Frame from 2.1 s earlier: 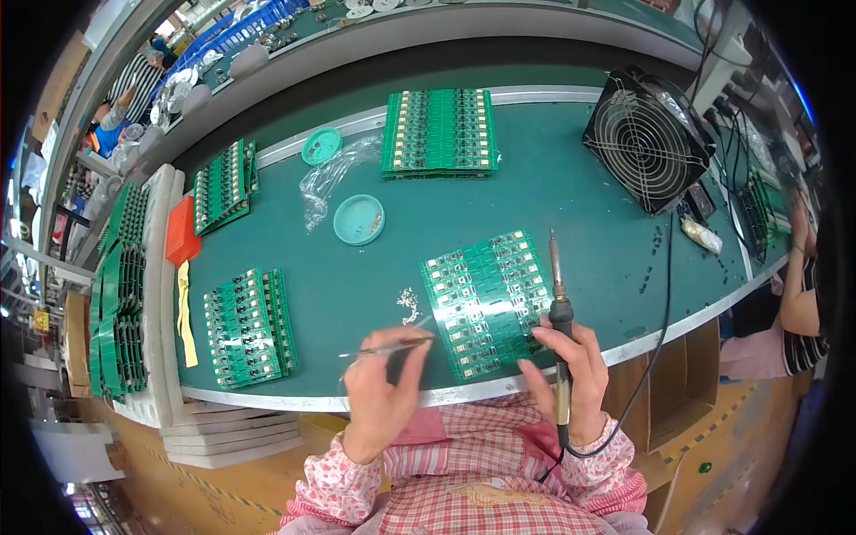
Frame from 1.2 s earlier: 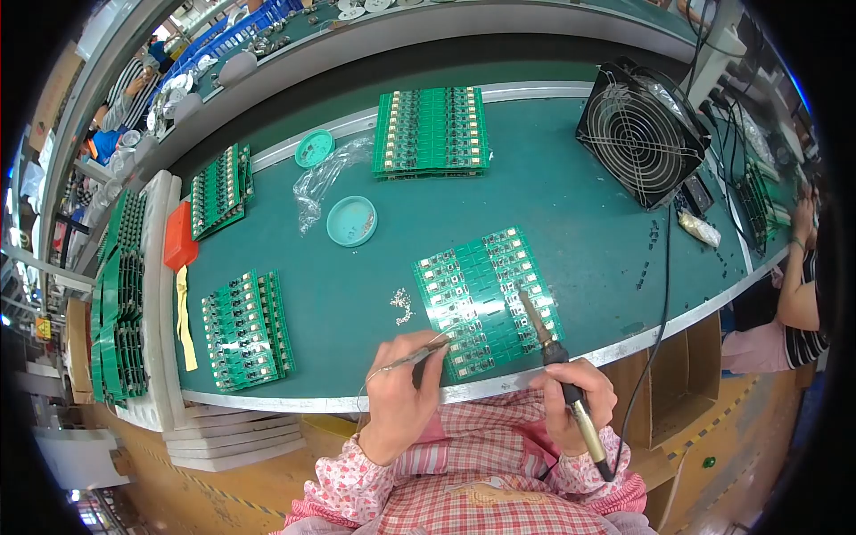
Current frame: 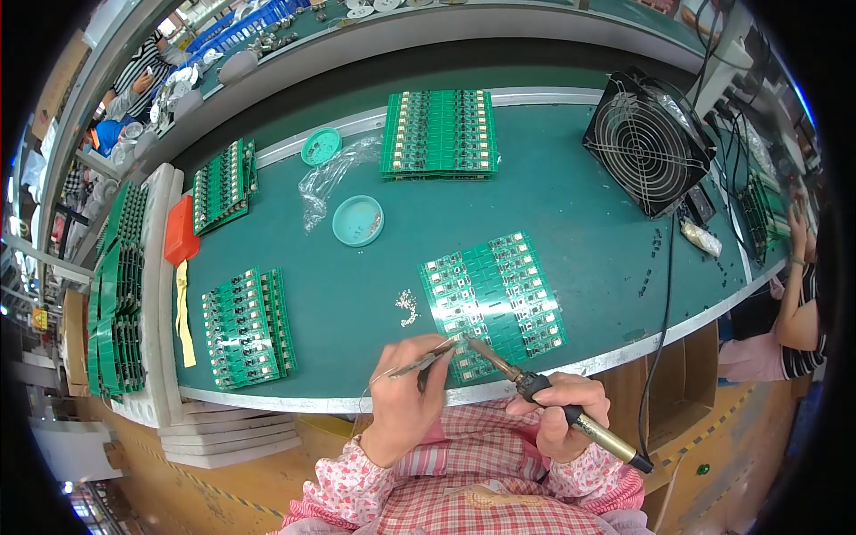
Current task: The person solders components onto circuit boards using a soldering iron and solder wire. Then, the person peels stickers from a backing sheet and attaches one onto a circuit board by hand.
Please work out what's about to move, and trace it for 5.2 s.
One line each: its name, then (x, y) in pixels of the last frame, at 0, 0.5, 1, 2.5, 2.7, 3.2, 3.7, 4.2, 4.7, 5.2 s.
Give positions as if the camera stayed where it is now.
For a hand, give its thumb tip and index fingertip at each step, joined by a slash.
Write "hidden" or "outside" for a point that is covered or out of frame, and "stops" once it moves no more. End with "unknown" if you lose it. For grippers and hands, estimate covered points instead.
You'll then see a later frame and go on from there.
soldering iron: (551, 399) (545, 392) (531, 398) (554, 359) (554, 357) (554, 358) (555, 358) (557, 361) (558, 362) (560, 387)
metal tweezers: (421, 361) (422, 361) (422, 361) (360, 340) (363, 337) (357, 336) (357, 334) (408, 370) (416, 368) (417, 369)
solder wire: (403, 366) (402, 366) (401, 366) (348, 341) (351, 338) (346, 340) (347, 339) (392, 370) (399, 370) (400, 371)
left hand: (442, 355)/(442, 342) (443, 356)/(442, 342) (443, 356)/(441, 342) (386, 336)/(380, 325) (388, 333)/(383, 323) (383, 331)/(377, 325) (384, 329)/(378, 323) (433, 364)/(432, 355) (440, 364)/(441, 351) (442, 364)/(443, 352)
right hand: (536, 409)/(541, 392) (517, 385)/(522, 379) (501, 400)/(507, 390) (536, 363)/(543, 351) (537, 362)/(544, 350) (539, 364)/(546, 350) (540, 363)/(545, 351) (539, 360)/(545, 348) (537, 360)/(543, 349) (546, 392)/(548, 381)

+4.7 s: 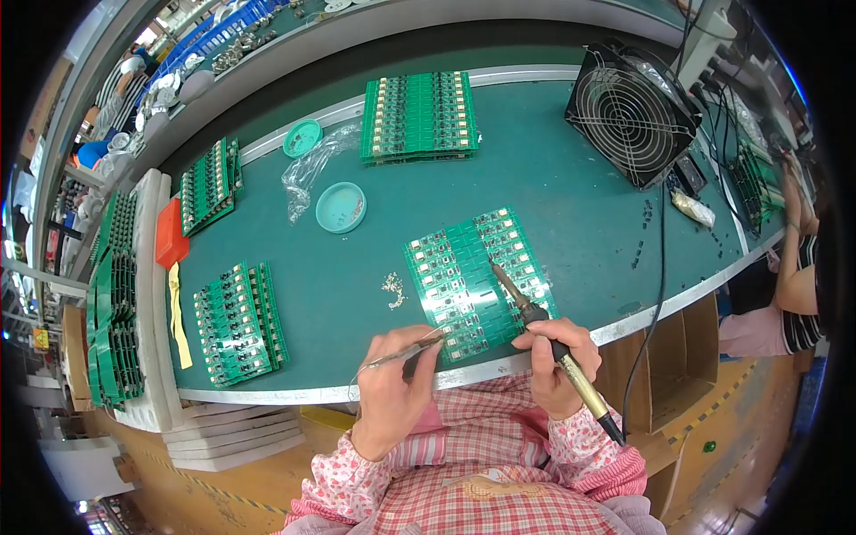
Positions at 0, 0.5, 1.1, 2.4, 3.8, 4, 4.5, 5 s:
soldering iron: (550, 337) (553, 363) (542, 388) (533, 382) (533, 396) (546, 360) (519, 294) (529, 300)
metal tweezers: (405, 352) (406, 353) (408, 351) (410, 352) (413, 355) (413, 354) (345, 331) (349, 324)
solder wire: (388, 354) (389, 355) (389, 354) (390, 356) (388, 360) (390, 360) (331, 336) (339, 328)
left hand: (430, 346)/(429, 332) (432, 346)/(431, 333) (435, 347)/(432, 333) (432, 348)/(432, 334) (433, 347)/(430, 333) (433, 349)/(432, 336) (374, 327)/(365, 319) (378, 318)/(372, 311)
right hand: (528, 337)/(533, 324) (539, 369)/(541, 357) (537, 410)/(533, 385) (505, 382)/(508, 373) (511, 395)/(512, 385) (520, 362)/(525, 347) (500, 328)/(502, 290) (507, 329)/(510, 296)

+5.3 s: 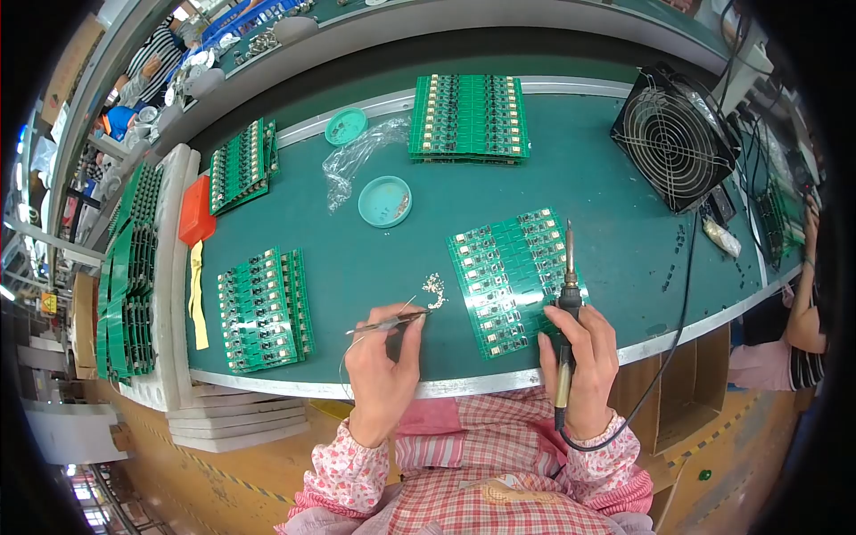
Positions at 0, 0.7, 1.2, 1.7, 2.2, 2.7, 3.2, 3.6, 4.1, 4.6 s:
soldering iron: (568, 314) (569, 318) (596, 360) (591, 365) (584, 397) (578, 410) (581, 402) (575, 391) (566, 402) (585, 397)
metal tweezers: (388, 322) (387, 323) (439, 354) (451, 358) stops
solder wire: (377, 326) (376, 327) (421, 357) (433, 361) stops
left hand: (416, 319)/(413, 312) (417, 322)/(413, 315) (465, 353)/(464, 341) (475, 355)/(477, 342) stops
right hand: (545, 341)/(551, 311) (547, 341)/(553, 312) (571, 366)/(586, 354) (571, 374)/(583, 361) (563, 405)/(571, 390) (563, 427)/(567, 406) (565, 401)/(566, 392) (557, 386)/(558, 382) (546, 400)/(548, 395) (574, 403)/(572, 390)

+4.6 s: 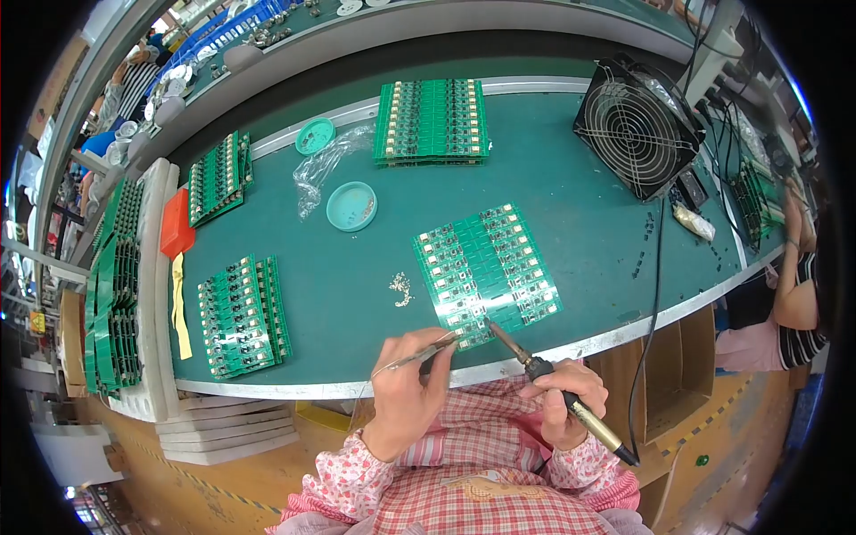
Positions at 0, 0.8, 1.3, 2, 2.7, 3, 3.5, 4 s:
soldering iron: (554, 384) (529, 351) (580, 299) (580, 300) (580, 301) (579, 302) (584, 354) (584, 372)
metal tweezers: (423, 353) (424, 422) (348, 312) (349, 308) (347, 308) (349, 308) (410, 359) (424, 364)
solder wire: (403, 358) (389, 400) (358, 298) (360, 294) (358, 293) (360, 293) (394, 358) (406, 365)
left hand: (444, 349)/(444, 335) (419, 400)/(435, 389) (376, 312)/(370, 304) (377, 307)/(372, 297) (376, 305)/(369, 298) (377, 305)/(371, 299) (437, 356)/(436, 344) (448, 359)/(448, 348)
right hand: (543, 391)/(540, 378) (503, 395)/(507, 383) (552, 315)/(557, 306) (558, 316)/(560, 307) (553, 317)/(559, 307) (552, 317)/(559, 307) (573, 360)/(576, 343) (575, 378)/(572, 366)

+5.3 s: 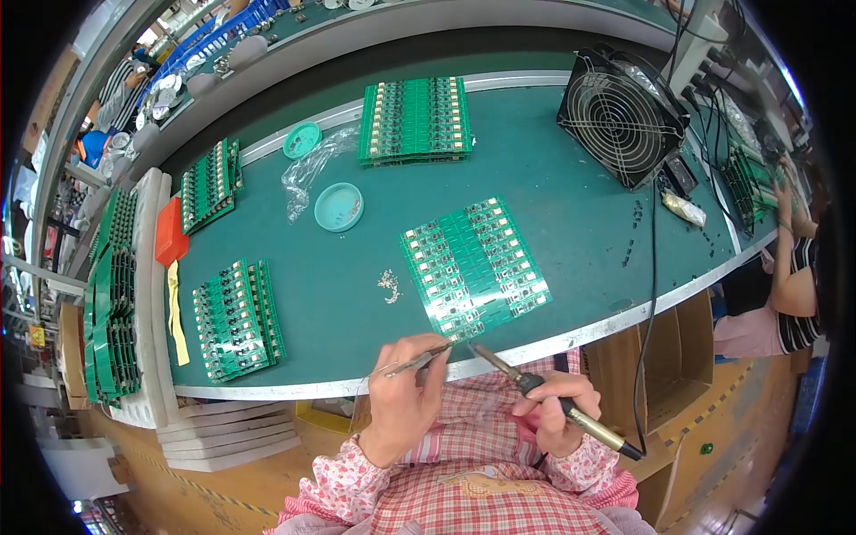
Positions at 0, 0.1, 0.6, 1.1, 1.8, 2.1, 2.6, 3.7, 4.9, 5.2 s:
soldering iron: (547, 397) (539, 398) (527, 398) (551, 399) (572, 307) (582, 293) (594, 282) (424, 117) (558, 324) (537, 274)
metal tweezers: (417, 360) (417, 361) (418, 360) (420, 360) (394, 359) (394, 356) (380, 367) (169, 353) (324, 316) (330, 278)
solder wire: (399, 365) (399, 366) (398, 366) (399, 364) (386, 357) (388, 354) (373, 365) (163, 340) (332, 302) (337, 267)
green circuit board panel: (473, 269) (473, 269) (473, 269) (473, 269) (473, 269) (477, 266) (479, 264) (227, 322) stops
green circuit board panel: (415, 119) (415, 119) (415, 119) (415, 119) (415, 119) (415, 119) (415, 119) (404, 118) (495, 319) (491, 313)
left hand: (438, 354)/(437, 343) (438, 355)/(438, 342) (439, 354)/(439, 341) (439, 355)/(437, 342) (429, 356)/(425, 340) (430, 356)/(423, 342) (422, 370)/(411, 349) (187, 352)/(175, 332) (352, 320)/(345, 309) (360, 279)/(353, 269)
right hand: (538, 401)/(533, 391) (526, 402)/(524, 393) (511, 401)/(511, 391) (540, 401)/(535, 392) (548, 324)/(561, 287) (538, 312)/(572, 275) (561, 293)/(592, 263) (411, 159)/(406, 112) (540, 358)/(535, 326) (514, 317)/(518, 262)

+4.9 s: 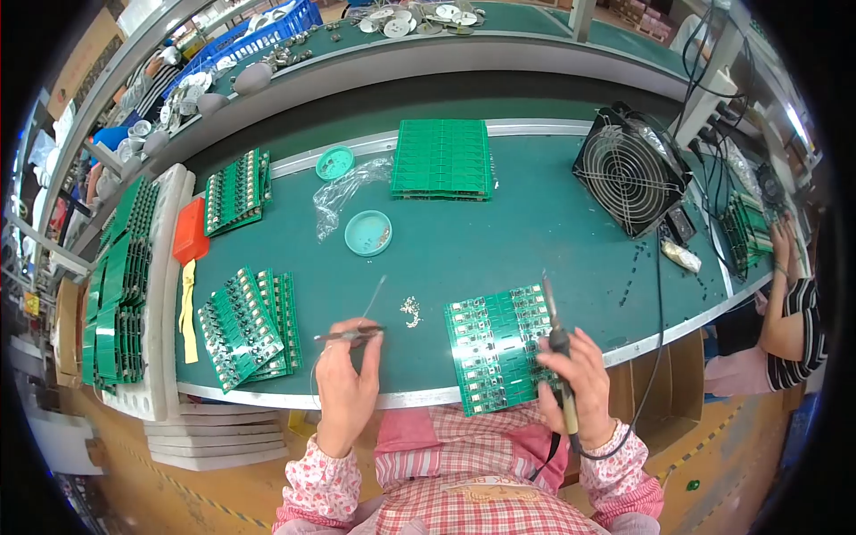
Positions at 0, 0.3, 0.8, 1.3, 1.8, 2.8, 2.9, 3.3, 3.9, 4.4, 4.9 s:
soldering iron: (562, 354) (546, 310) (546, 303) (546, 304) (546, 305) (568, 322) (567, 320) (560, 315) (565, 310) (566, 306) (561, 302)
metal tweezers: (350, 333) (359, 298) (361, 307) (365, 308) (366, 307) (424, 308) (425, 308) (425, 310) (431, 309) stops
solder wire: (360, 321) (366, 289) (372, 293) (377, 292) (378, 292) (437, 299) stops
green circuit board panel: (506, 348) (502, 342) (500, 333) stops
left hand: (377, 338)/(371, 328) (387, 303)/(381, 293) (388, 310)/(385, 299) (390, 310)/(388, 299) (391, 309)/(389, 301) (444, 309)/(447, 297) stops
right hand: (543, 385)/(542, 355) (522, 347)/(531, 299) (523, 341)/(530, 298) (523, 341)/(529, 300) (523, 341)/(529, 301) (549, 334)/(556, 312) (548, 335)/(556, 314) (555, 325)/(560, 308) (567, 318)/(569, 303) (571, 312)/(570, 298) (563, 313)/(564, 297)

